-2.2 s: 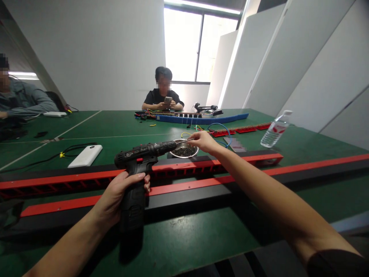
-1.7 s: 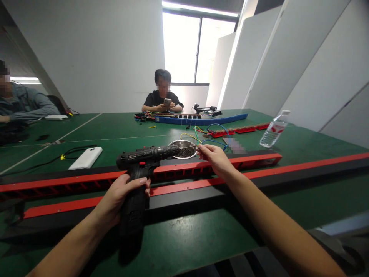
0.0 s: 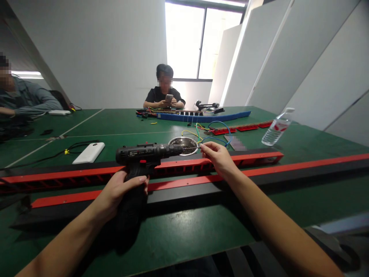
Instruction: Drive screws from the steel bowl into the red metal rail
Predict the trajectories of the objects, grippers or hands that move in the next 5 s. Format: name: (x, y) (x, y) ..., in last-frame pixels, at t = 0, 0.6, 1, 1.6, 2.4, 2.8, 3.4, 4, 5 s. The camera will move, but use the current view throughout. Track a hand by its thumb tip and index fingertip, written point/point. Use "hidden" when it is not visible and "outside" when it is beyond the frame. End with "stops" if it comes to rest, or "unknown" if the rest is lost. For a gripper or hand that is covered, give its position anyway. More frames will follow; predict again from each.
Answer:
black cordless drill: (137, 175) (122, 161) (163, 137) (180, 133) (178, 135) (131, 159) (145, 176) (135, 175) (132, 172)
small dark screw: (199, 147) (188, 187) (188, 185) (189, 188) (190, 188) hidden hidden hidden hidden
left hand: (148, 178)/(147, 180) (114, 183)/(132, 156) (154, 140)/(154, 128) (171, 143)/(158, 136) (174, 140)/(155, 133) (127, 180)/(128, 163) (154, 175)/(152, 181) (146, 173)/(146, 180) (144, 170)/(144, 177)
right hand: (201, 147)/(201, 150) (193, 192)/(187, 186) (190, 201)/(187, 180) (190, 201)/(187, 181) (246, 190)/(246, 172) (244, 191)/(250, 176) (199, 204)/(212, 185) (194, 141)/(199, 154) (181, 156)/(184, 153)

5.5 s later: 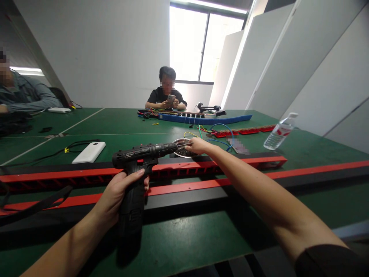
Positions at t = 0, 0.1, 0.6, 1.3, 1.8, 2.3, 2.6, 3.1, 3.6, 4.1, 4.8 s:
black cordless drill: (136, 172) (136, 172) (137, 174) (138, 176) (139, 177) (139, 179) (139, 179) (136, 178) (115, 163) (144, 151) (186, 135)
small dark screw: hidden hidden (200, 147) (203, 151) (204, 151) (205, 153) (205, 153) (204, 152) (191, 185) (193, 189) (196, 196)
left hand: (148, 171)/(148, 180) (148, 171)/(147, 179) (147, 173)/(148, 181) (147, 175)/(148, 184) (148, 176)/(149, 185) (149, 177)/(149, 184) (149, 178)/(149, 185) (147, 177)/(146, 183) (108, 175)/(124, 151) unknown
right hand: (184, 150)/(190, 151) (186, 147)/(191, 149) (201, 148)/(200, 152) (204, 149)/(203, 158) (205, 148)/(204, 158) (205, 148)/(206, 161) (205, 149)/(206, 161) (203, 150)/(207, 159) (195, 183)/(195, 187) (194, 170)/(188, 181) (192, 177)/(188, 182)

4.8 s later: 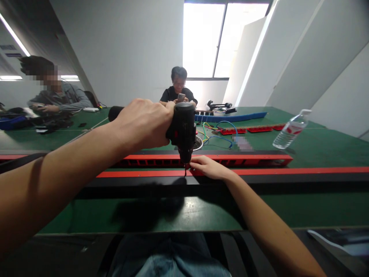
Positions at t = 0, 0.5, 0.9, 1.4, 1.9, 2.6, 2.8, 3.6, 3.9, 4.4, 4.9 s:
black cordless drill: (181, 129) (170, 140) (161, 149) (152, 158) (149, 162) (142, 157) (142, 156) (143, 158) (144, 159) (147, 162) (146, 162)
right hand: (188, 164)/(186, 169) (236, 189)/(241, 172) (221, 189)/(230, 173) (191, 193)/(205, 175) (204, 155)/(203, 159) (191, 139)/(195, 142) (188, 150)/(190, 148) (191, 141)/(192, 142) (194, 142)/(196, 148) (200, 140)/(201, 149) (201, 140)/(202, 149)

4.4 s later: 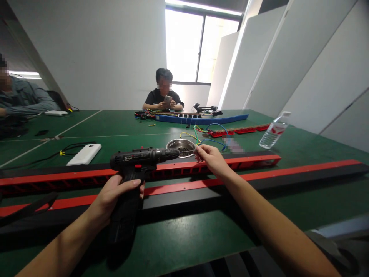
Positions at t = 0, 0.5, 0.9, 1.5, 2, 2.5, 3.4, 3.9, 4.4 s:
black cordless drill: (131, 178) (131, 178) (131, 179) (130, 178) (131, 178) (130, 179) (140, 159) (146, 146) (173, 137)
small dark screw: (195, 148) (196, 148) (196, 149) (196, 148) (195, 149) (195, 149) (193, 171) (191, 190) (188, 193)
right hand: (195, 146)/(196, 156) (197, 145)/(197, 155) (196, 145)/(198, 156) (195, 145)/(196, 155) (196, 145)/(196, 156) (194, 146)/(197, 154) (189, 199)/(186, 191) (188, 196)/(186, 189) (189, 196)/(188, 188)

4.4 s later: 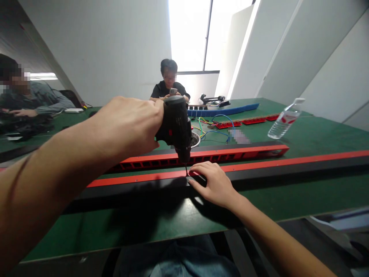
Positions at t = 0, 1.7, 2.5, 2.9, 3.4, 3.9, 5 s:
black cordless drill: (174, 127) (138, 147) (145, 157) (138, 166) (131, 165) (130, 162) (129, 162)
left hand: (171, 140)/(170, 120) (135, 163)/(144, 147) (152, 162)/(152, 162) (148, 164)/(144, 172) (143, 162)/(142, 170) (141, 158)/(142, 167) (141, 158)/(142, 168)
right hand: (191, 181)/(190, 174) (237, 183)/(239, 165) (198, 191)/(207, 168) (199, 163)/(198, 164) (191, 152)/(190, 154) (184, 139)/(186, 142) (188, 136)/(190, 139)

